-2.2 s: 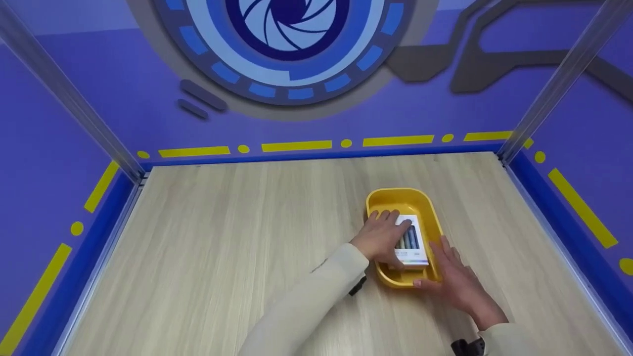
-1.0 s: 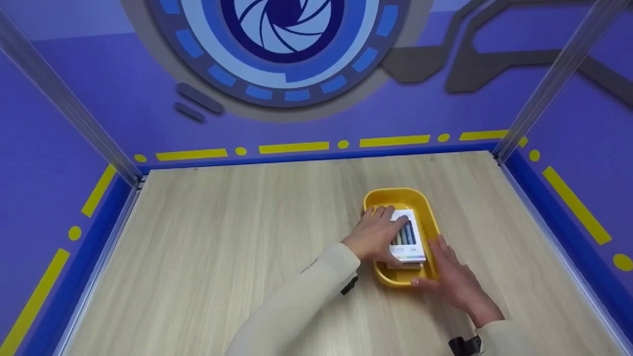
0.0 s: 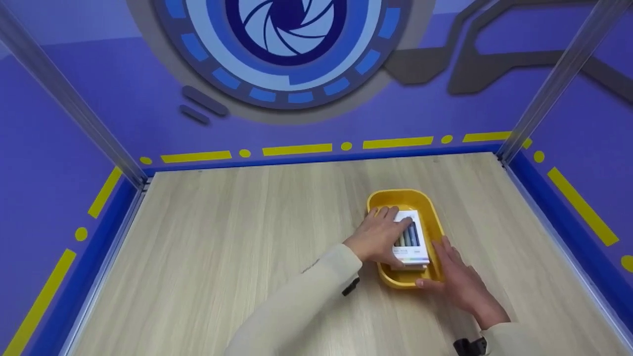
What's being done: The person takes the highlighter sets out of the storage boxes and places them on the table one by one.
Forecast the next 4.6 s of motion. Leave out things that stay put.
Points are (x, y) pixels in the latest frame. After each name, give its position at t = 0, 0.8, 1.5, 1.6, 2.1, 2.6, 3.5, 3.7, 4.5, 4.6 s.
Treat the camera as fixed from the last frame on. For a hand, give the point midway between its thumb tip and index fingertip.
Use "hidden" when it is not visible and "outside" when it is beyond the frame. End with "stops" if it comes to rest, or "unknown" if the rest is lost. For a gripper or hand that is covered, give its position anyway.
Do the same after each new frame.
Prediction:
white highlighter set box: (408, 237) (406, 238) (405, 238) (404, 239) (402, 238) (399, 238) (391, 238) (390, 239) (385, 241) (385, 241)

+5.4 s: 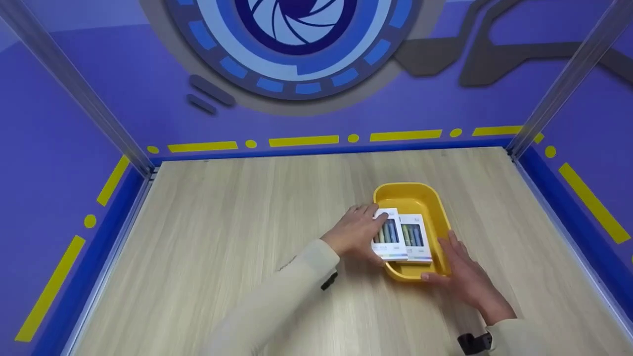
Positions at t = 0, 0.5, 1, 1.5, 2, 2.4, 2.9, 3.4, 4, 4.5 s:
white highlighter set box: (386, 233) (383, 234) (378, 234) (373, 234) (366, 232) (362, 232) (359, 235) stops
left hand: (391, 242) (388, 242) (384, 242) (379, 242) (371, 241) (367, 240) (363, 242) (363, 245) unknown

